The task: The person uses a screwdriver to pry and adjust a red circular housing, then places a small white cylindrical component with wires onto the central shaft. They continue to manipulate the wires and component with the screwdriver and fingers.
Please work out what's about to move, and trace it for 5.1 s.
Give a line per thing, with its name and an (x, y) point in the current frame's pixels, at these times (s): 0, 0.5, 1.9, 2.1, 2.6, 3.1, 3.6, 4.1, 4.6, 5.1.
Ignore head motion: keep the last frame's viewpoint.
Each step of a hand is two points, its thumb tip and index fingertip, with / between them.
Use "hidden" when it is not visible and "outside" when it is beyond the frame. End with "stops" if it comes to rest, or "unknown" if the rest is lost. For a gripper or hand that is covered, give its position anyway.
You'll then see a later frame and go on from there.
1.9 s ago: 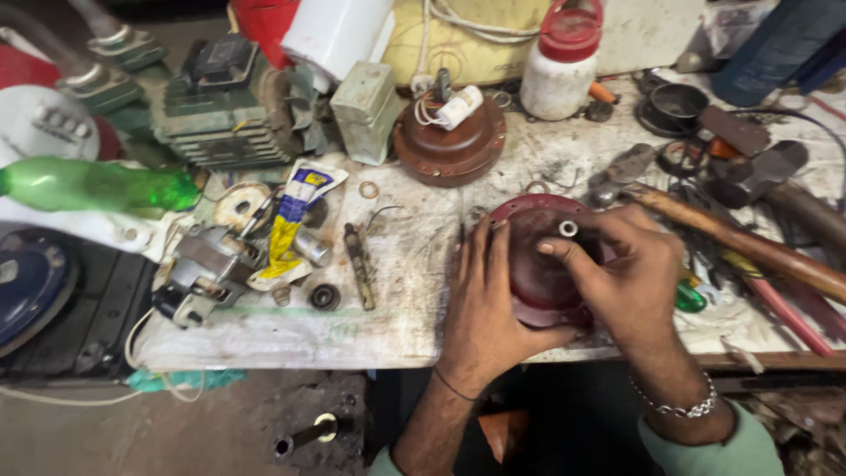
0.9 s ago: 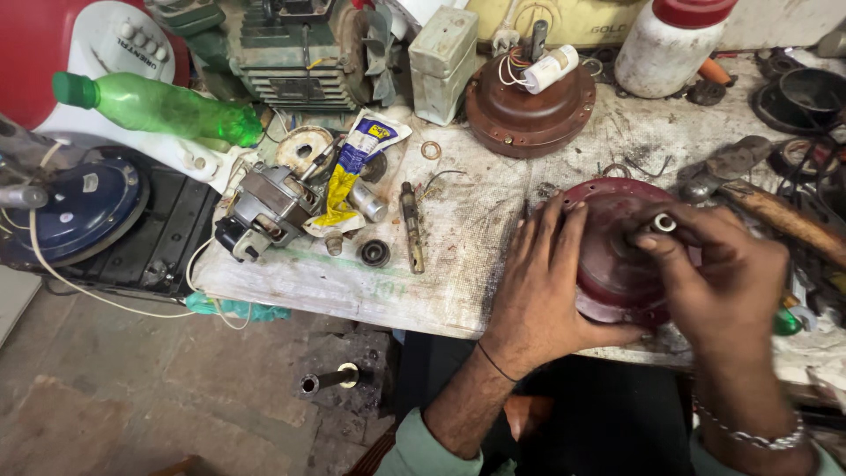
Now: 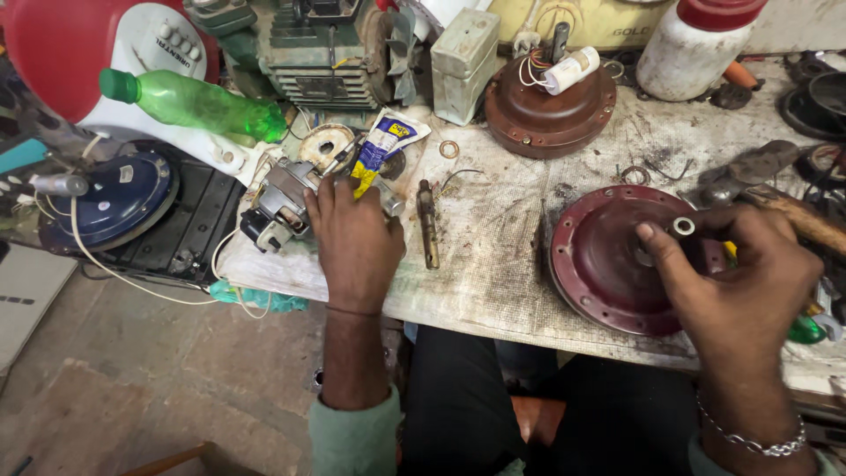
red circular motor housing: (629, 259) (632, 261) (658, 233) (658, 233) (658, 233) (665, 244) (667, 251) (665, 251) (668, 253) (655, 249)
silver-white capacitor with clamp and wires: (389, 200) (385, 198) (779, 308) (797, 275) (778, 250) (809, 237) outside outside outside (770, 243)
left hand: (388, 219)/(372, 197) (370, 203)/(363, 205) (704, 337)/(719, 301) (728, 305)/(712, 263) (704, 283)/(695, 245) (694, 221)/(672, 203) (658, 233)/(662, 203) (665, 235)/(659, 207) (655, 228)/(667, 206) (645, 232)/(672, 208)
right hand: (648, 231)/(689, 229) (667, 249)/(698, 231) (718, 355)/(765, 295) (728, 325)/(775, 285) (714, 285)/(743, 253) (750, 271)/(790, 234) (794, 279)/outside (822, 279)/outside (825, 296)/outside (724, 283)/(767, 249)

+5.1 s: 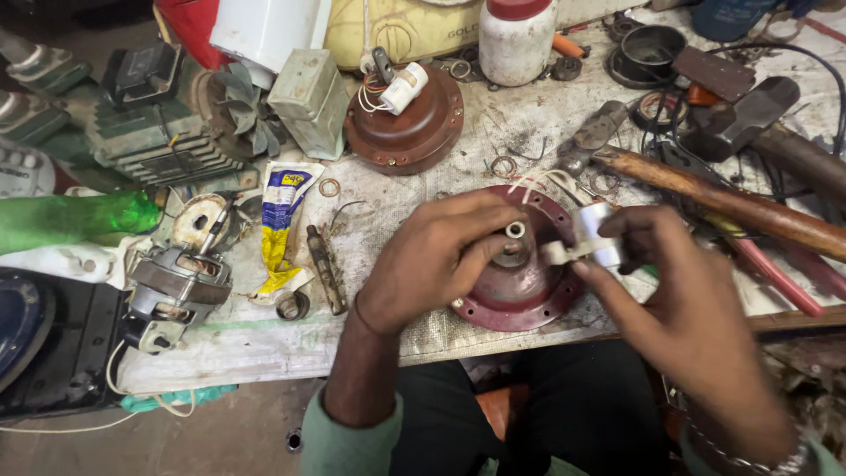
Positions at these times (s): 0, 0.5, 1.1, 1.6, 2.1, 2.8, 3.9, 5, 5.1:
silver-white capacitor with clamp and wires: (599, 234) (534, 227) (541, 231) (538, 219) (523, 212) (520, 215) (527, 220) stops
thin amber-handled screwdriver: (618, 215) (618, 215) (618, 215) hidden hidden hidden (616, 214) (584, 290) (583, 291)
left hand: (503, 246)/(518, 217) (528, 288)/(504, 224) (526, 253)/(516, 229) (521, 242)/(517, 212) (521, 265)/(500, 224) (515, 267)/(488, 219) stops
right hand: (585, 272)/(611, 230) (535, 259)/(549, 218) (539, 268)/(542, 220) (534, 253)/(541, 210) (539, 256)/(540, 226) (529, 261)/(535, 236) (637, 230)/(651, 224) (586, 321)/(578, 278) (587, 321)/(579, 279)

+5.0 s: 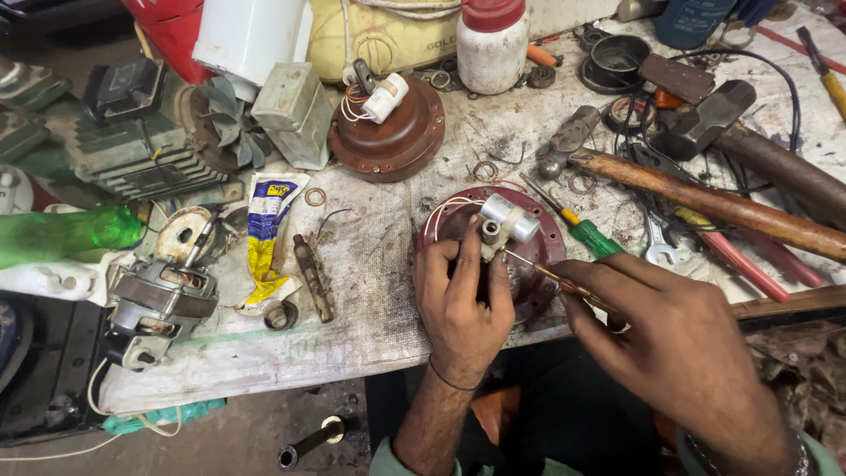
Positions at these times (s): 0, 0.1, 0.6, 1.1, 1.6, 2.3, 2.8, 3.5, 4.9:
thin amber-handled screwdriver: (568, 284) (568, 285) (556, 278) (546, 274) (540, 271) (532, 268) (529, 265) (528, 269) (535, 270)
left hand: (501, 261)/(474, 216) (500, 260)/(474, 217) (500, 261)/(473, 216) (495, 265)/(473, 226) (492, 263)/(473, 234) (490, 261)/(469, 235) stops
right hand: (572, 314)/(563, 273) (573, 315)/(564, 274) (569, 314)/(558, 266) (561, 299)/(569, 278) (551, 298)/(558, 265) (554, 299)/(548, 269) (545, 300)/(542, 262) (542, 292)/(524, 245) (544, 298)/(558, 279)

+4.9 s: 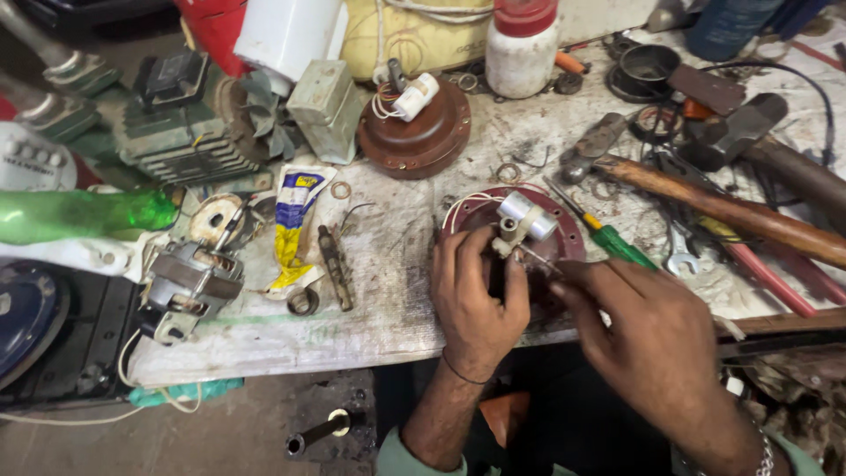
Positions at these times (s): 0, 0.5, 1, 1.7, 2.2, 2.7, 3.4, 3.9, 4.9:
thin amber-handled screwdriver: (554, 268) (549, 266) (556, 271) (574, 282) (555, 270) (551, 267) (552, 263) (543, 263) (630, 277)
right hand: (561, 297)/(576, 279) (557, 298)/(559, 268) (555, 294)/(556, 261) (564, 301)/(570, 265) (560, 306)/(568, 283) (558, 300)/(562, 273) (567, 295)/(561, 270) (557, 296)/(558, 271) (603, 290)/(617, 257)

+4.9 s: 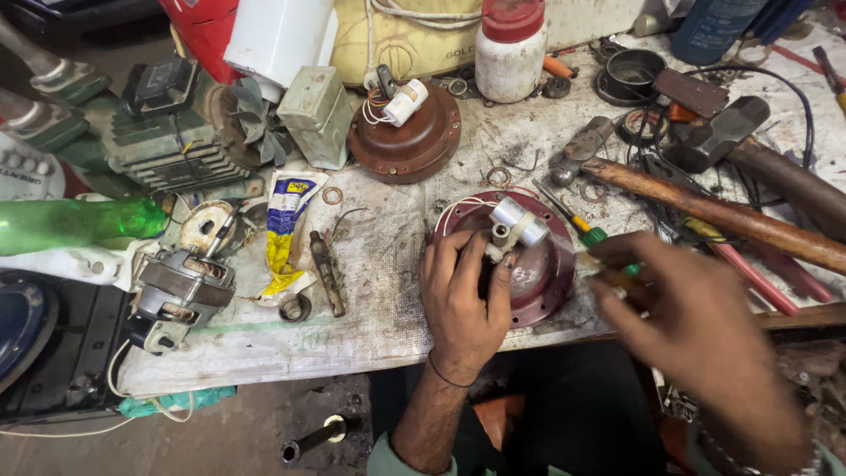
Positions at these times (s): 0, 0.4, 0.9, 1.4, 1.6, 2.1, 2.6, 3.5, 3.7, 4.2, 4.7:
thin amber-handled screwdriver: (619, 279) (679, 189) (634, 161) (595, 176) (583, 170) (614, 177) (597, 185) (642, 171) (631, 175) (637, 182) (661, 171)
right hand: (592, 293)/(605, 260) (677, 210)/(692, 187) (640, 190)/(648, 162) (607, 199)/(605, 162) (599, 200)/(587, 171) (637, 211)/(626, 192) (613, 221)/(607, 184) (643, 191)/(663, 167) (647, 196)/(667, 170) (643, 205)/(662, 183) (668, 182)/(678, 160)

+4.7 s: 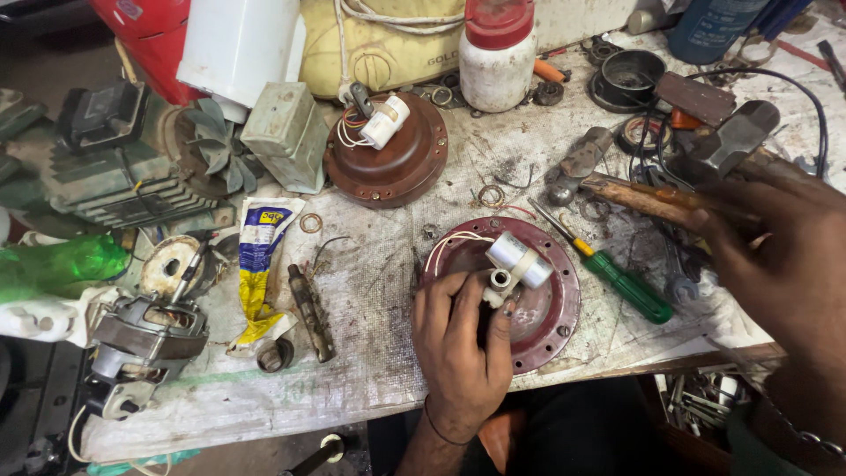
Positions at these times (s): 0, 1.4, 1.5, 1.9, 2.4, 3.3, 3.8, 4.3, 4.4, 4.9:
thin amber-handled screwdriver: (681, 200) (724, 177) (723, 177) (707, 180) (716, 178) (747, 170) (684, 233) (659, 258) (658, 261) (648, 262)
right hand: (691, 213)/(700, 186) (748, 200)/(758, 181) (739, 196)/(752, 174) (712, 199)/(726, 173) (728, 195)/(749, 174) (776, 190)/(776, 182) (712, 245)/(710, 241) (714, 264)/(697, 261) (712, 259)/(694, 257) (696, 272)/(681, 269)

